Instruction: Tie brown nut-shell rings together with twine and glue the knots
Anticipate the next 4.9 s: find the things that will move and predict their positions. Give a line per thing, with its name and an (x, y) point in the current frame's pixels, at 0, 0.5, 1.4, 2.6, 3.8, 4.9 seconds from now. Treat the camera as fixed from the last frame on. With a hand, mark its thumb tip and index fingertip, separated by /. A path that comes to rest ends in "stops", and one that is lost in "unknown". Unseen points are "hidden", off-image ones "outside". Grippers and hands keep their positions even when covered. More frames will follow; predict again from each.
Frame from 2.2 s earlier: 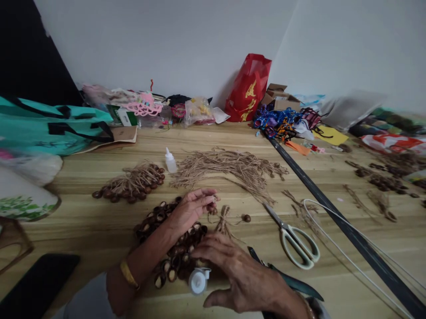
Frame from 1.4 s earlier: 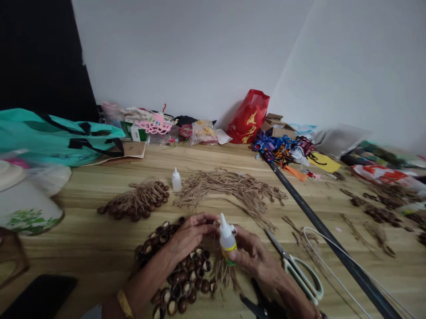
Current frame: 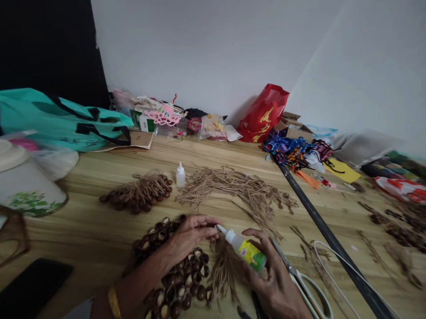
large glue bottle with yellow-green label: (246, 251) (249, 253) (249, 255) (252, 258) (256, 260) (257, 265)
brown nut-shell ring: (218, 230) (219, 233) (220, 233) (220, 236) (223, 240) (224, 242)
left hand: (218, 233)/(221, 223) (221, 238)/(224, 229) (221, 237)/(222, 226) (222, 240)/(223, 230) (225, 246)/(225, 237) (227, 248)/(227, 240)
right hand: (243, 262)/(242, 238) (246, 263)/(243, 246) (243, 263)/(240, 242) (243, 264)/(244, 248) (247, 264)/(247, 251) (250, 265)/(246, 255)

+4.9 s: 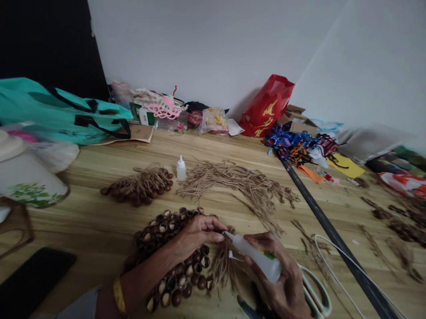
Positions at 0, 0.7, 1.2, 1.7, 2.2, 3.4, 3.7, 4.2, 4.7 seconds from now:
large glue bottle with yellow-green label: (257, 257) (258, 259) (258, 261) (260, 254) (268, 243) (260, 247) stops
right hand: (249, 257)/(247, 247) (249, 257)/(247, 249) (247, 259)/(247, 250) (250, 257)/(250, 245) (261, 249)/(265, 235) (251, 249)/(253, 237) stops

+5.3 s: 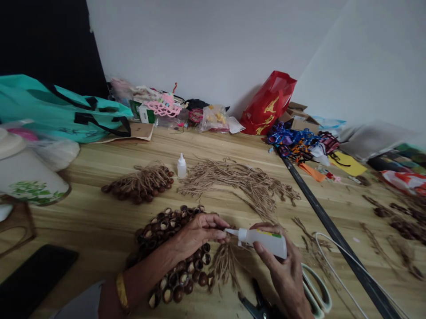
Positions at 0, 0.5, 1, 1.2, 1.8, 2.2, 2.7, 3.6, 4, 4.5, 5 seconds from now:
large glue bottle with yellow-green label: (262, 242) (271, 239) (264, 241) (264, 243) (263, 246) (263, 247) (260, 248) (254, 255) (263, 247) (259, 248) (258, 251)
right hand: (255, 243)/(258, 236) (264, 238)/(264, 232) (255, 241)/(260, 235) (255, 243)/(259, 235) (252, 248)/(256, 239) (253, 248)/(258, 239) (249, 249)/(253, 240) (244, 258)/(245, 246) (252, 248)/(258, 237) (248, 251)/(253, 238) (248, 253)/(252, 241)

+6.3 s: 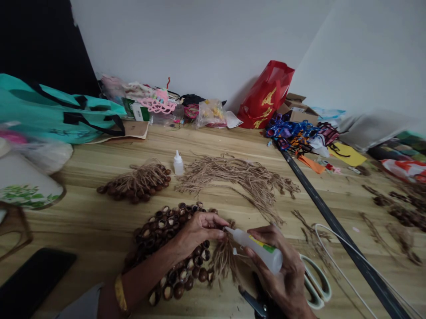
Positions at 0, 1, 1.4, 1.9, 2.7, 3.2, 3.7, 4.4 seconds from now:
right hand: (249, 249)/(249, 241) (251, 249)/(251, 244) (255, 246)/(258, 240) (250, 247)/(252, 239) (250, 249)/(252, 241) (249, 252)/(250, 245) (250, 250)/(249, 246) (251, 252)/(250, 250)

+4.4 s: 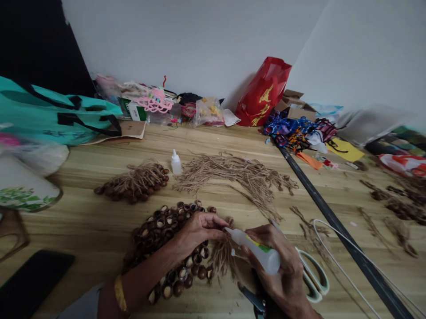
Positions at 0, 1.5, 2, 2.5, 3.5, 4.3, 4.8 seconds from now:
large glue bottle with yellow-green label: (256, 250) (256, 246) (258, 246) (255, 248) (257, 252) (260, 252) (264, 238)
left hand: (229, 239)/(229, 229) (225, 233)/(226, 223) (225, 233)/(225, 222) (225, 235)/(226, 224) (229, 242)/(230, 231) (229, 242)/(228, 230) (226, 236)/(226, 220)
right hand: (248, 249)/(248, 247) (246, 246)/(248, 239) (247, 245)/(249, 237) (245, 249)/(245, 241) (245, 247)/(249, 249) (247, 247)/(253, 249) (255, 236)/(258, 230)

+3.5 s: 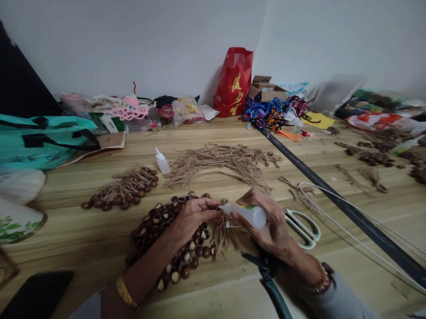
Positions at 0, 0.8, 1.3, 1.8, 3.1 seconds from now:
large glue bottle with yellow-green label: (246, 214) (249, 213) (251, 202) (247, 197) (249, 194)
left hand: (222, 215)/(222, 207) (223, 216)/(221, 207) (219, 211)/(217, 199) (220, 210)/(219, 200) (224, 213)/(222, 203)
right hand: (235, 213)/(239, 213) (237, 212)/(242, 213) (242, 202)/(245, 197) (244, 197)/(242, 189) (250, 188)/(246, 188)

